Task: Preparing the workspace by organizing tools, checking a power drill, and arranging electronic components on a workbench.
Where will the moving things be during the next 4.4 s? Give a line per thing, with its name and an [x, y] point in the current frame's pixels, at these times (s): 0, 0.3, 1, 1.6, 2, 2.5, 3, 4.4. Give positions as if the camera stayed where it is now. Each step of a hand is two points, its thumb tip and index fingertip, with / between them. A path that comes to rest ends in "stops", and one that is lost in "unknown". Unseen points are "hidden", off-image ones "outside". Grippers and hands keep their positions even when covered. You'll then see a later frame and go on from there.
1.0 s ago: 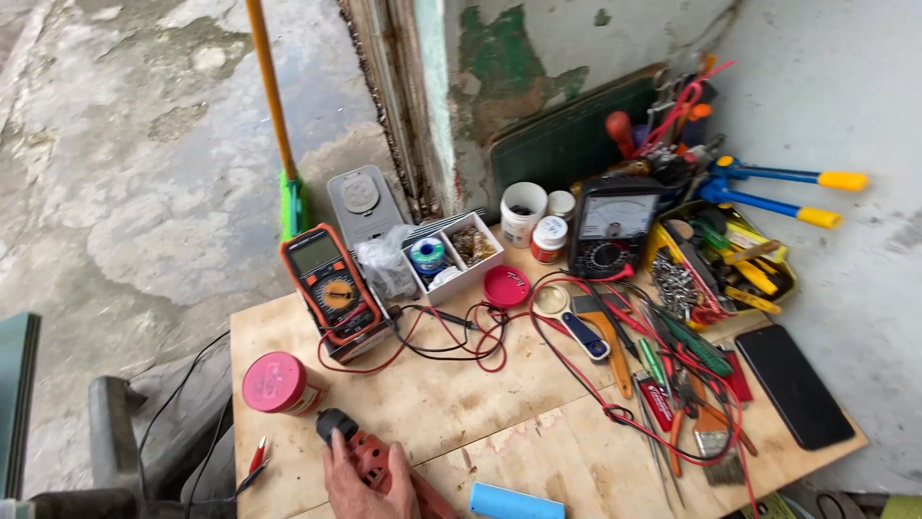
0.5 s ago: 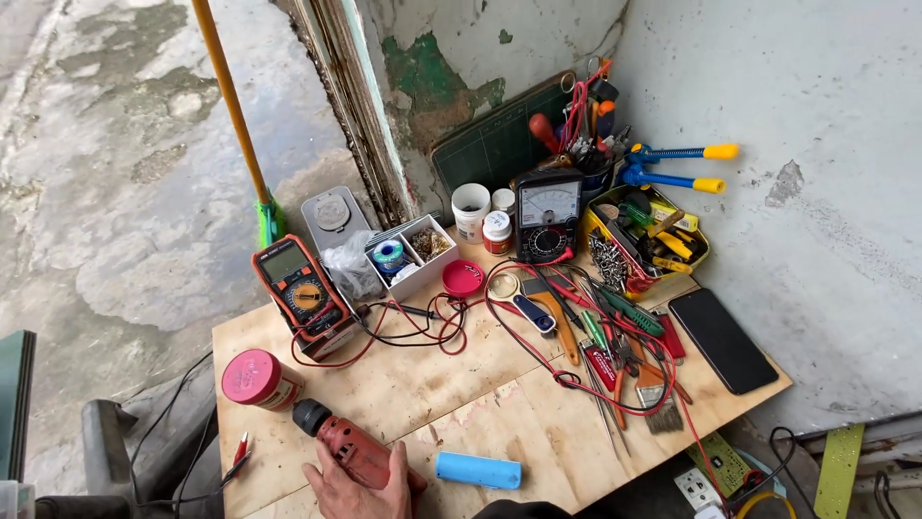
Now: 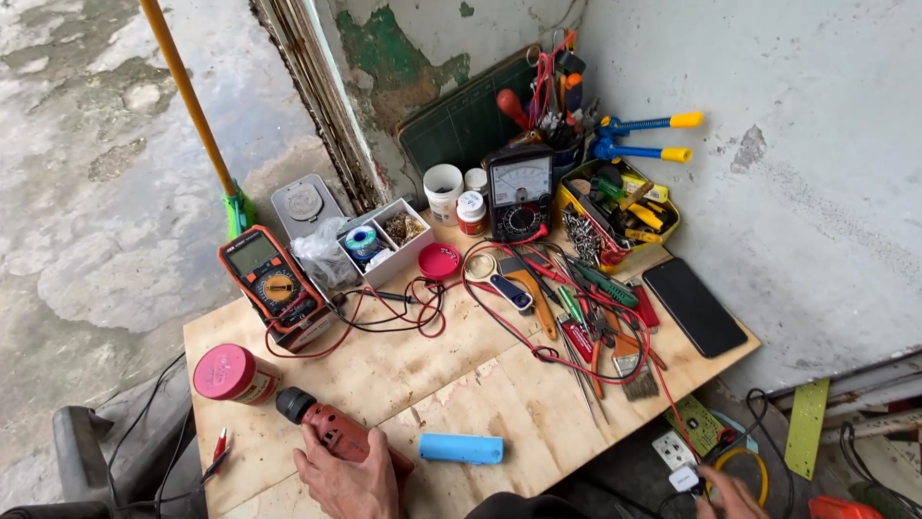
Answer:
light blue rectangular case: [461, 448] [461, 448] [461, 448] [461, 448] [463, 434] [648, 294] [673, 296] [673, 296]
white power plug adapter: [684, 479] [700, 474] [717, 482] [701, 484] hidden hidden hidden hidden
red and black test leads of the orange multimeter: [392, 307] [392, 307] [392, 307] [392, 307] [392, 307] [392, 307] [392, 307] [375, 251]
right hand: [695, 499]/[695, 463] [702, 495]/[694, 461] [737, 491]/[727, 464] [577, 451]/[570, 435] [462, 454]/[452, 418] [636, 303]/[652, 289] [540, 327]/[535, 302] [393, 252]/[396, 260]

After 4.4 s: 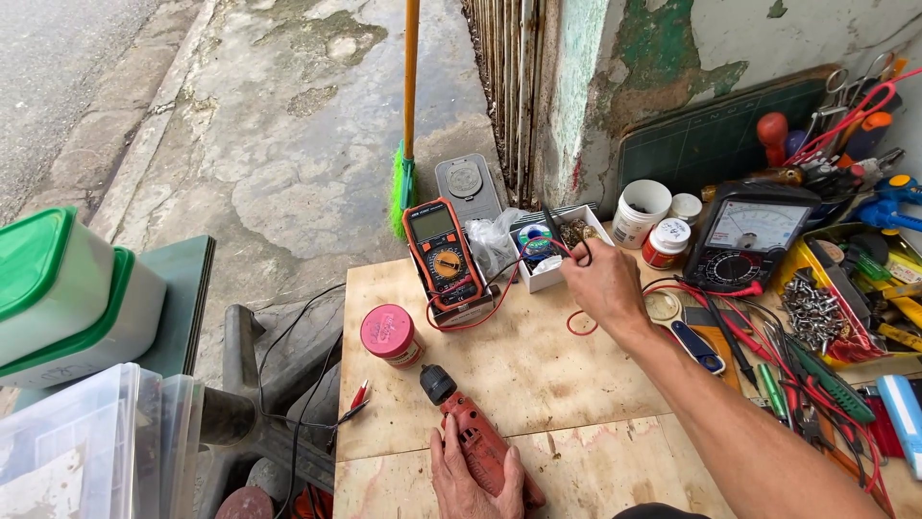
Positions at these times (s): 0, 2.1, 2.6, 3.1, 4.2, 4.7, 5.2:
red power drill: [475, 437] hidden hidden hidden [480, 459] [486, 452] [497, 459]
right hand: [573, 264]/[574, 272] [677, 223]/[679, 225] [648, 222]/[642, 231] [636, 250]/[642, 264] outside/[800, 490] unknown

